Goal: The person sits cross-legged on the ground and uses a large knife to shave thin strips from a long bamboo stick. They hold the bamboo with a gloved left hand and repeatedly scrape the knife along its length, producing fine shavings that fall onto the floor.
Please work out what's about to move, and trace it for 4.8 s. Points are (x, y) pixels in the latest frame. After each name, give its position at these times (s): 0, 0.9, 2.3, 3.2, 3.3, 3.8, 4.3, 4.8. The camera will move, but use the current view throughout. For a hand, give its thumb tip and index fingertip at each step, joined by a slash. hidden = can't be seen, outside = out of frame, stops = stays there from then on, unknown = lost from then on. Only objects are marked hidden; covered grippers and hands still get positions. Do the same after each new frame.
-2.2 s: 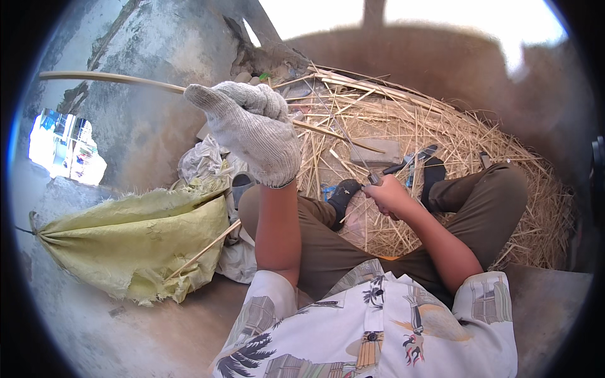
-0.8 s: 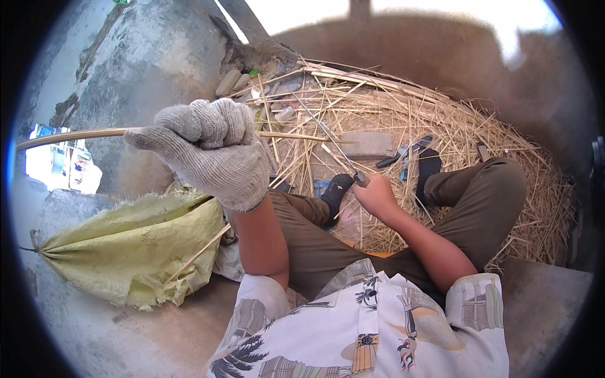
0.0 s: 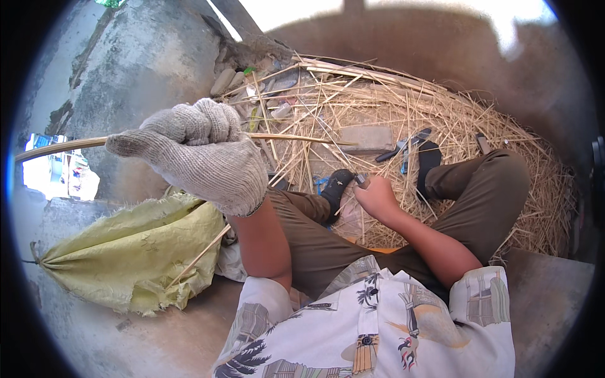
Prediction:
long bamboo stick: (106, 141) (128, 128) (124, 127) (125, 123) (127, 122) (157, 88) (189, 223) (189, 179)
large knife with wooden handle: (338, 147) (336, 135) (340, 143) (361, 147) (356, 144) (330, 132) (350, 120) (364, 113)
left hand: (116, 154)/(187, 151) (134, 137)/(206, 141) (128, 141)/(181, 145) (132, 136)/(195, 142) (134, 135)/(196, 140) (159, 112)/(224, 122) (77, 293)/(123, 289) (77, 234)/(112, 231)
right hand: (358, 188)/(363, 193) (357, 181)/(365, 186) (359, 184)/(366, 187) (364, 183)/(369, 188) (364, 182)/(369, 189) (354, 179)/(360, 178) (371, 165)/(375, 167) (372, 158)/(376, 164)

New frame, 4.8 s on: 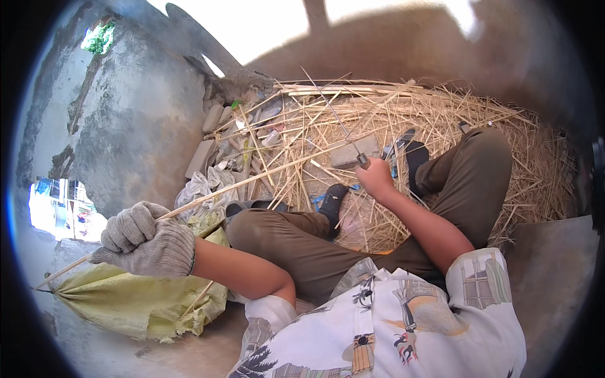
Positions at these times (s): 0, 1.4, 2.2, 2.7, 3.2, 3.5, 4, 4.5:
long bamboo stick: (189, 206) (184, 245) (170, 150) (165, 134) (158, 141) (166, 134) (158, 139) (162, 139)
large knife with wooden handle: (342, 127) (369, 142) (322, 139) (329, 139) (321, 141) (314, 162) (307, 151) (316, 145)
left hand: (94, 259)/(126, 254) (100, 319)/(129, 310) (140, 163)/(200, 167) (160, 153)/(215, 156) (157, 155)/(209, 159) (160, 151)/(216, 155) stops
right hand: (358, 167)/(363, 172) (374, 175)/(377, 181) (345, 187)/(351, 193) (346, 191)/(349, 200) (345, 191)/(349, 197) (341, 204)/(347, 208) stops

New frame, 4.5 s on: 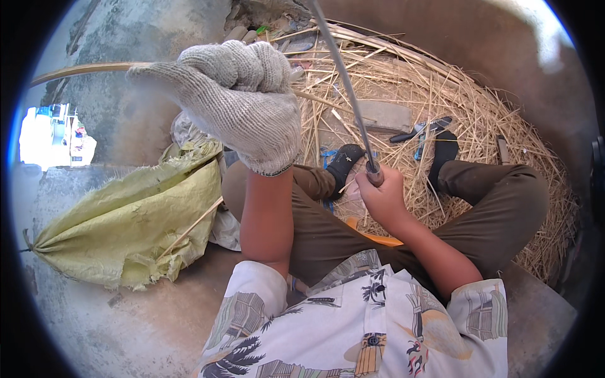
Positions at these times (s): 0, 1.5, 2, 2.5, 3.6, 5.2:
long bamboo stick: (137, 65) (149, 39) (164, 38) (164, 39) (133, 79) (185, 19)
large knife with wooden handle: (354, 102) (350, 93) (360, 120) (373, 120) (357, 99) (352, 119)
left hand: (132, 92)/(224, 96) (169, 56)/(244, 78) (169, 56)/(245, 79) (173, 52)/(248, 83) (138, 96)/(222, 100) (189, 35)/(268, 66)
right hand: (358, 177)/(362, 185) (369, 170)/(373, 170) (365, 177)/(365, 182) (375, 164)/(379, 173) (373, 167)/(375, 173) (363, 173)/(366, 179)

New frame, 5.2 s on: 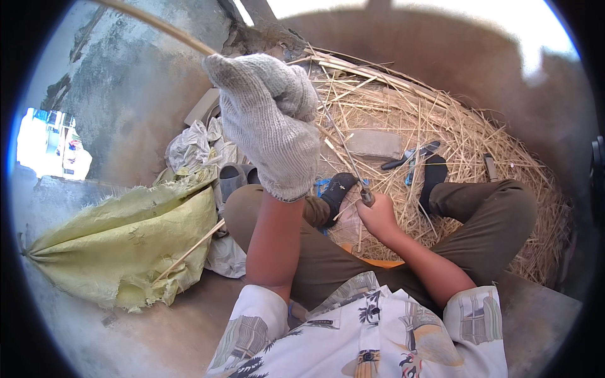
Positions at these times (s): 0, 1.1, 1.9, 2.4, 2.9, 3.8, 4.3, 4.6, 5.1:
long bamboo stick: (208, 51) (201, 79) (210, 43) (213, 48) (190, 55) (185, 70) (199, 227) (170, 191) (204, 62)
large knife with wooden handle: (345, 148) (361, 129) (367, 125) (359, 143) (356, 150) (354, 146) (413, 165) (408, 136) (360, 143)
left hand: (214, 68)/(280, 103) (200, 97)/(272, 109) (214, 61)/(274, 91) (213, 67)/(273, 101) (191, 71)/(253, 98) (190, 83)/(257, 103) (81, 325)/(107, 327) (61, 270)/(105, 259) (198, 80)/(263, 104)
right hand: (357, 200)/(360, 205) (364, 197)/(365, 201) (367, 187)/(373, 193) (364, 191)/(371, 198) (365, 193)/(368, 200) (367, 190)/(371, 193) (399, 188)/(400, 192) (391, 170)/(393, 179) (364, 195)/(370, 204)

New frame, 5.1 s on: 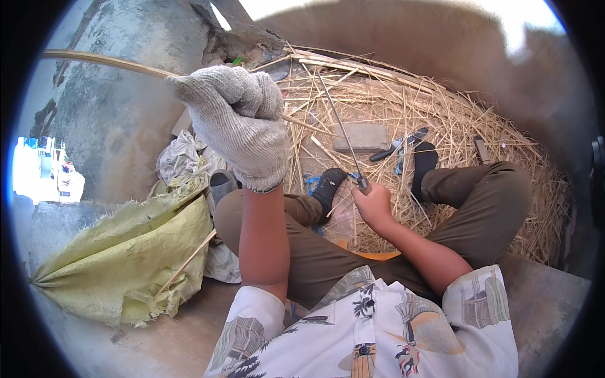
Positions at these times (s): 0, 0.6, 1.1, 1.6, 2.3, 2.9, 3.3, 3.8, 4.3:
long bamboo stick: (170, 76) (142, 85) (142, 88) (150, 80) (130, 84) (164, 63) (166, 60) (170, 57) (162, 62)
large knife with wooden handle: (346, 137) (344, 142) (341, 135) (345, 148) (362, 153) (362, 139) (362, 135) (349, 136) (347, 137)
left hand: (166, 94)/(233, 110) (145, 101)/(210, 108) (150, 98)/(206, 108) (155, 89)/(215, 101) (133, 99)/(195, 110) (167, 81)/(239, 97) (164, 82)/(237, 96) (172, 74)/(241, 93) (168, 78)/(237, 92)
right hand: (354, 189)/(362, 197) (355, 189)/(359, 192) (357, 186)/(362, 191) (362, 186)/(367, 187) (373, 186)/(377, 191) (369, 184)/(373, 193) stops

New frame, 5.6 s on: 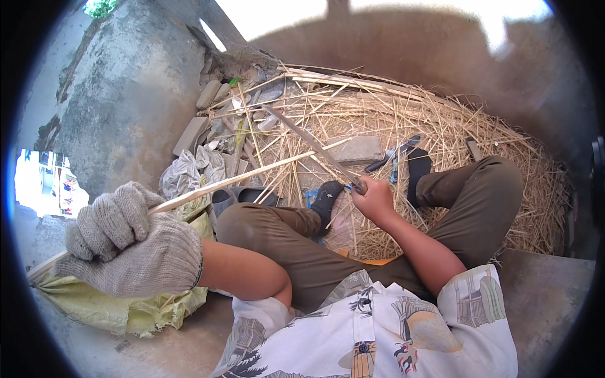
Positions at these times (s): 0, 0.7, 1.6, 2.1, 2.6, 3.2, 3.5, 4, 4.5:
long bamboo stick: (180, 200) (179, 212) (157, 93) (163, 84) (160, 87) (153, 90) (153, 93) (196, 137) (196, 220)
large knife with wooden handle: (323, 154) (363, 151) (344, 154) (341, 152) (339, 155) (340, 155) (351, 160) (341, 155) (372, 149)
left hand: (59, 263)/(100, 267) (60, 274)/(97, 281) (158, 103)/(216, 115) (165, 95)/(214, 109) (158, 102)/(209, 116) (156, 106)/(206, 116) (155, 106)/(206, 118) (97, 166)/(146, 160) (74, 307)/(103, 313)
right hand: (354, 189)/(359, 189) (357, 187)/(365, 189) (353, 193)/(357, 199) (357, 194)/(362, 202) (357, 198)/(362, 202) (357, 194)/(360, 195) (365, 197)/(370, 199) (355, 194)/(361, 200) (374, 186)/(377, 190)

